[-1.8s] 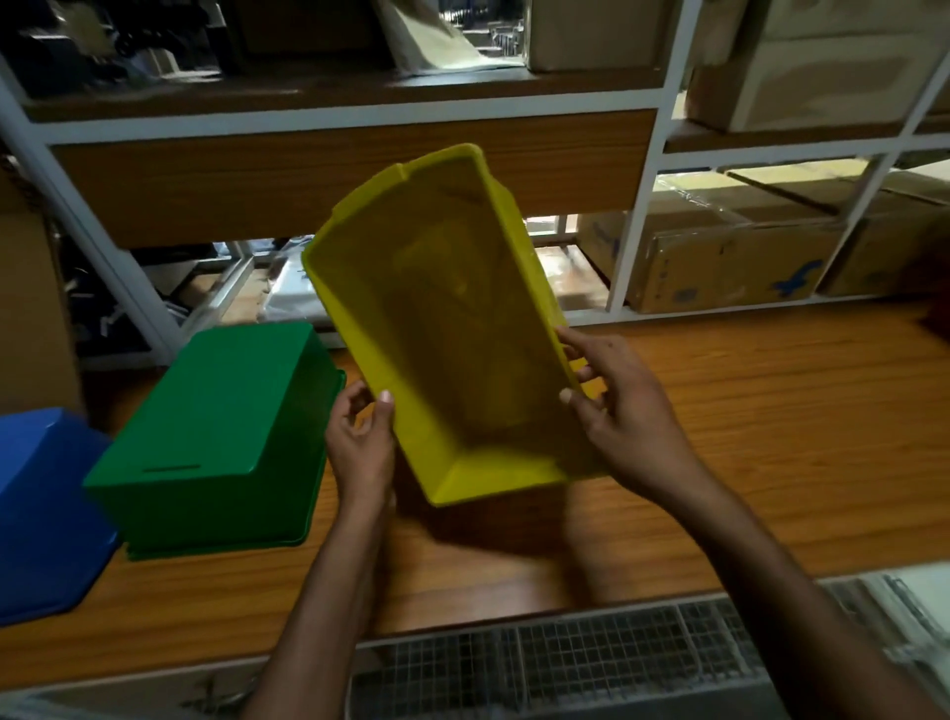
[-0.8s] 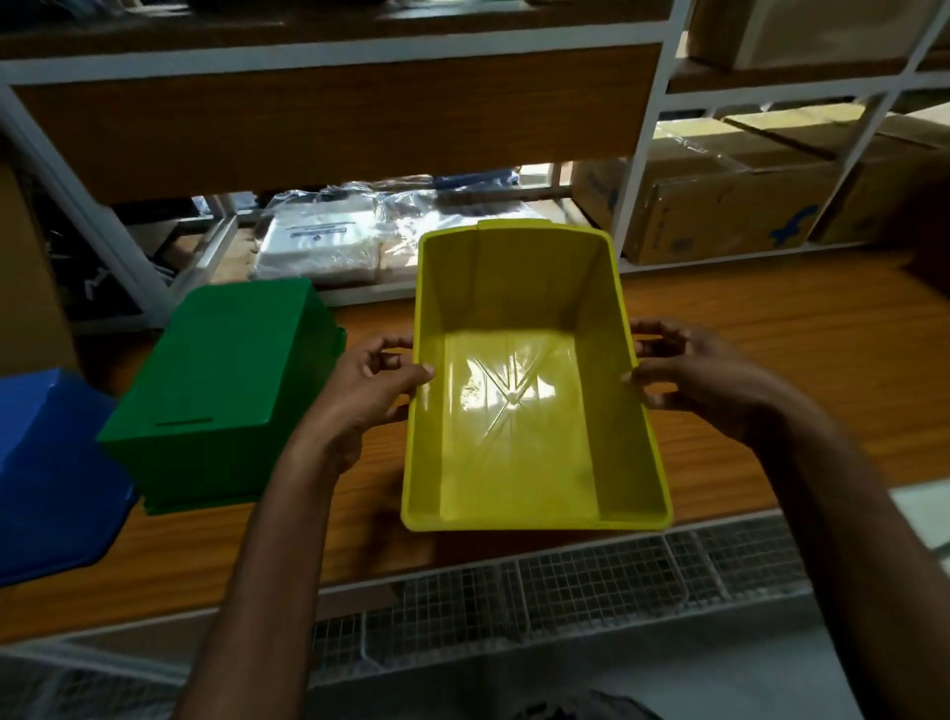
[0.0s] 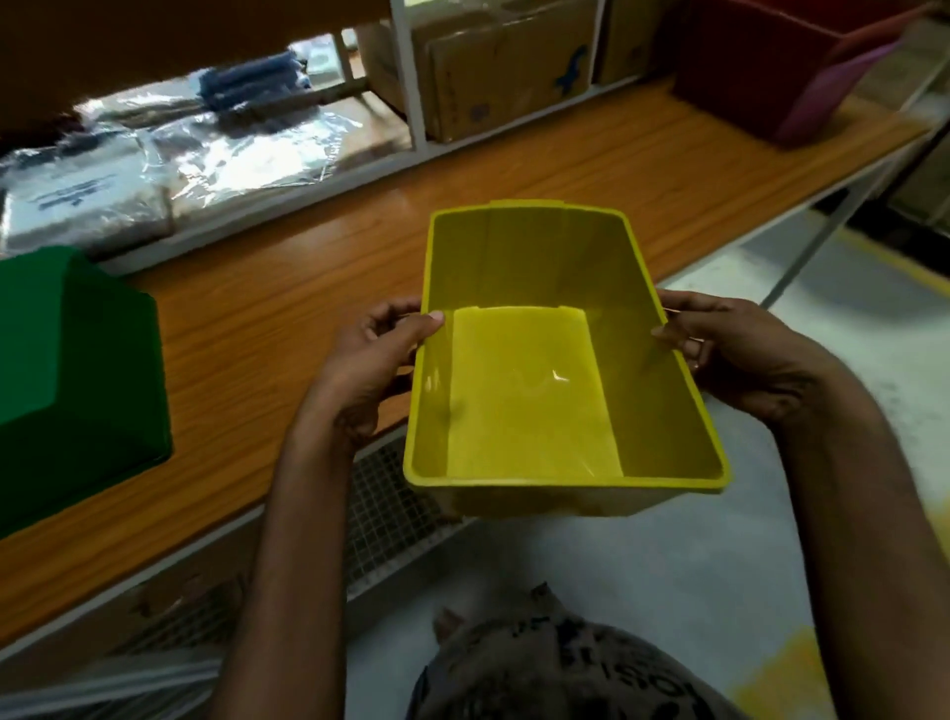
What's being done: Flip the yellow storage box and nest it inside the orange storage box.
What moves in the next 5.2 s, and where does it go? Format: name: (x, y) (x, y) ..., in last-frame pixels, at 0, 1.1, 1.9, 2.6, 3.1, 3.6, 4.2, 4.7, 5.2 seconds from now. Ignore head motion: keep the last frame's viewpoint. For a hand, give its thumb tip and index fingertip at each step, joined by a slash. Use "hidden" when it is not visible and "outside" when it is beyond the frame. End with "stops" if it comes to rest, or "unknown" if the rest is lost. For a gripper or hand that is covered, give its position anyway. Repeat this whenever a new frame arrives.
yellow plastic storage box: (546, 361) outside outside outside outside outside outside outside outside
left hand: (438, 315)/(435, 303) (847, 413)/(860, 388) outside outside outside outside outside outside outside
right hand: (651, 338)/(628, 303) outside outside outside outside outside outside outside outside

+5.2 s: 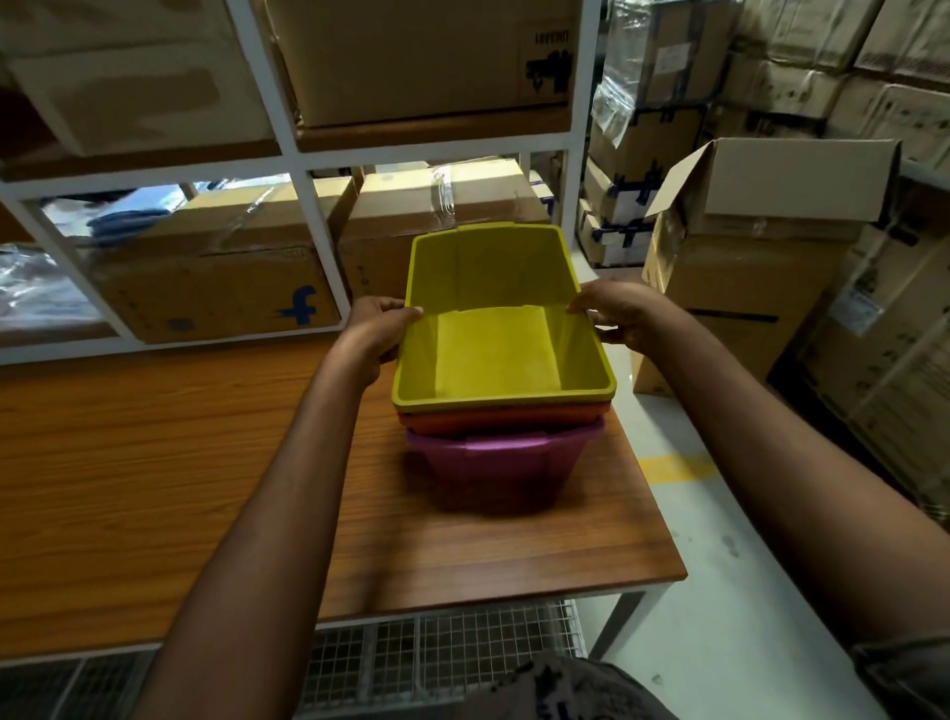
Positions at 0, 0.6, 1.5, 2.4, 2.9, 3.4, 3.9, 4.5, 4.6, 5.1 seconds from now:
yellow plastic storage box: (499, 324) (499, 294) (542, 136) (554, 153) (523, 85) (497, 158) (482, 175) (501, 310) (503, 319) (503, 324)
left hand: (422, 307)/(419, 305) (410, 259)/(411, 260) (423, 140)/(402, 152) (364, 87)/(325, 71) (392, 136)/(368, 118) (372, 172)/(360, 136) (358, 192)/(352, 149) (401, 282)/(411, 275) (402, 290)/(415, 286) (406, 302)/(411, 299)
right hand: (570, 311)/(567, 298) (582, 261)/(588, 254) (627, 186)/(682, 163) (622, 16)/outside (659, 45)/(679, 25) (618, 183)/(615, 102) (605, 195)/(594, 127) (587, 278)/(572, 264) (585, 287)/(572, 273) (582, 301)/(576, 296)

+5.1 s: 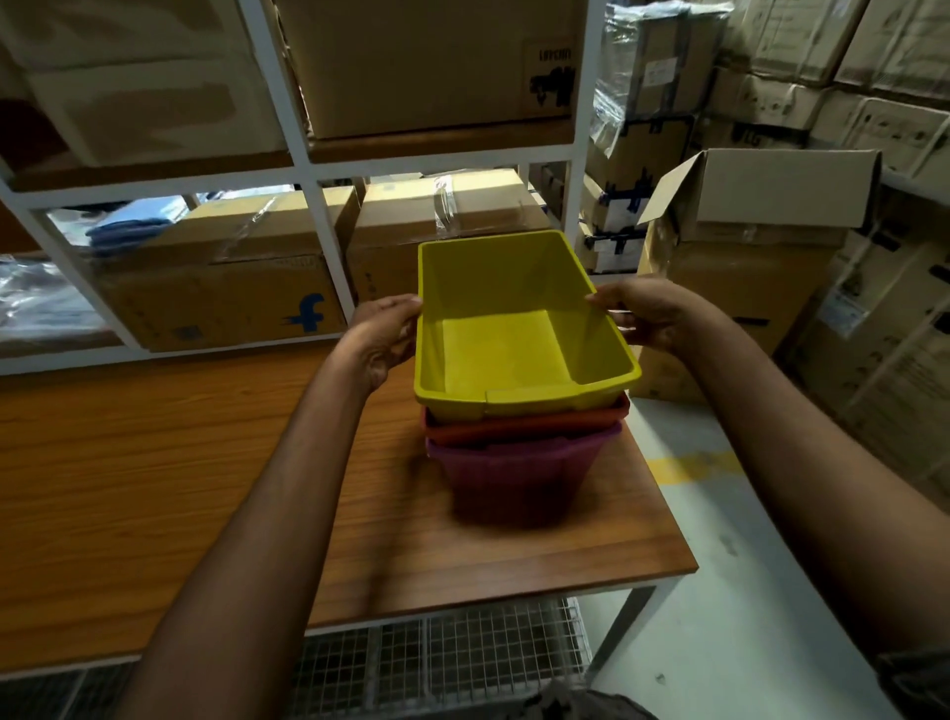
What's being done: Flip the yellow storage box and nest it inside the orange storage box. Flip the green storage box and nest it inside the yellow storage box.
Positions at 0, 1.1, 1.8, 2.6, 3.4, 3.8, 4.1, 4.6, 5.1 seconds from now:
left hand: (421, 307)/(425, 304) (442, 573)/(434, 545) outside outside outside outside outside outside outside
right hand: (592, 304)/(586, 299) (647, 573)/(641, 543) outside outside outside outside outside outside outside

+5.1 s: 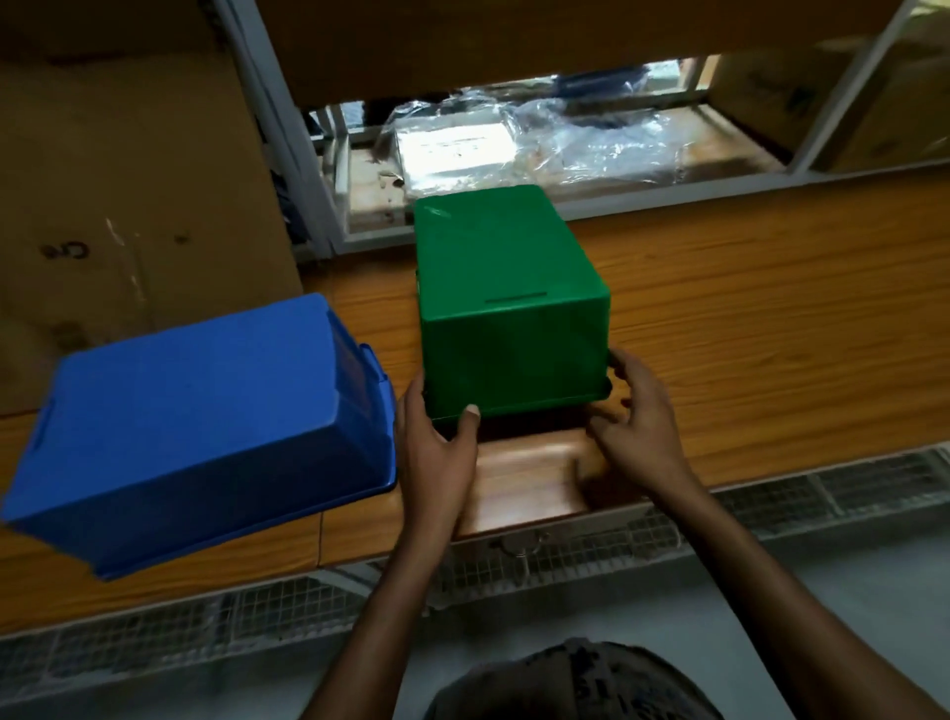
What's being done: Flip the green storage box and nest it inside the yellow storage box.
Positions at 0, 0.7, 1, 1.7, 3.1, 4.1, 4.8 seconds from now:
green plastic storage box: (509, 297) (624, 229) (607, 239) (573, 293) outside outside outside
left hand: (469, 404)/(428, 366) (516, 292)/(508, 242) (495, 279)/(486, 253) (481, 290)/(482, 274) (877, 526)/(897, 460) outside outside
right hand: (588, 417)/(602, 345) (840, 196)/(831, 167) (786, 227)/(800, 154) (739, 288)/(727, 238) outside outside outside

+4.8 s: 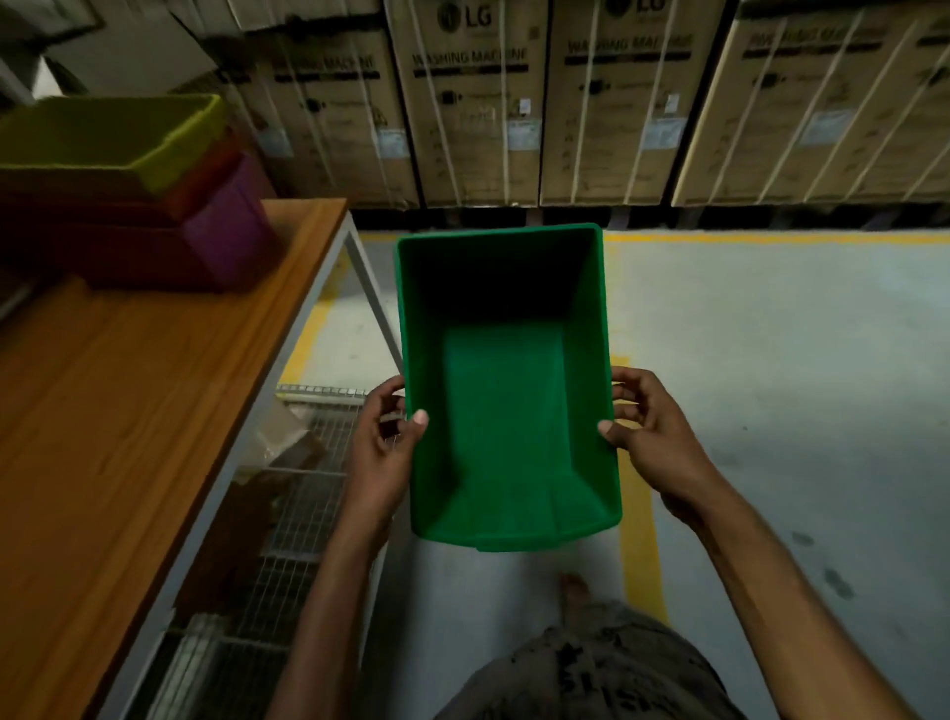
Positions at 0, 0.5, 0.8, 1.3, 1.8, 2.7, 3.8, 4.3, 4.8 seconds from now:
green plastic storage box: (508, 389) (469, 171) (381, 89) outside outside (107, 58) outside outside outside
left hand: (420, 409)/(409, 377) (394, 225)/(365, 196) (309, 140)/(275, 116) (155, 4)/outside outside (2, 75)/outside outside outside outside
right hand: (606, 427)/(602, 376) (547, 211)/(535, 161) (465, 129)/(445, 83) (323, 4)/outside outside (126, 39)/(111, 45) outside outside outside

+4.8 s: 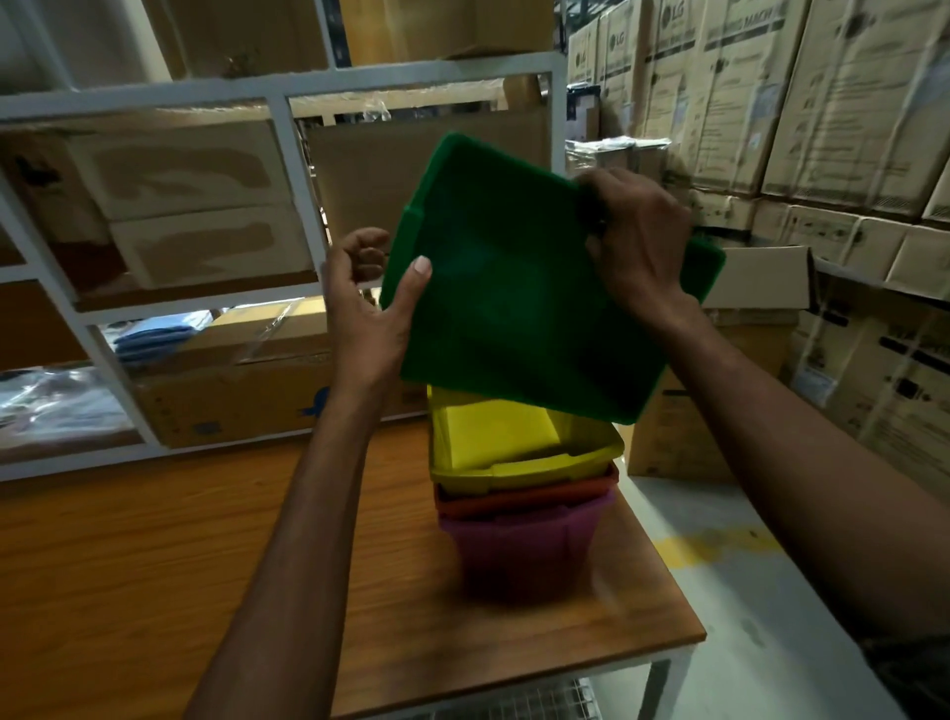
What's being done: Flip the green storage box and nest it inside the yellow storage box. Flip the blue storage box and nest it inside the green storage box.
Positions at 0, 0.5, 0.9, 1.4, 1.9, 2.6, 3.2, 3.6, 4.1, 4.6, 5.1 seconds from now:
green plastic storage box: (537, 282) (521, 184) (477, 201) (495, 280) (511, 362) (513, 383) (507, 389) (516, 404) (516, 404) hidden hidden
left hand: (420, 262)/(383, 238) (453, 263)/(415, 238) (399, 273)/(368, 223) (406, 279)/(402, 253) (428, 335)/(427, 336) (432, 366)/(422, 358) (431, 446)/(420, 419) (466, 632)/(449, 592) outside outside outside
right hand: (597, 206)/(581, 190) (658, 146)/(653, 127) (598, 219)/(587, 166) (582, 262)/(577, 240) (580, 325)/(573, 324) (580, 359)/(577, 355) (610, 432)/(613, 405) (607, 631)/(600, 587) outside outside outside

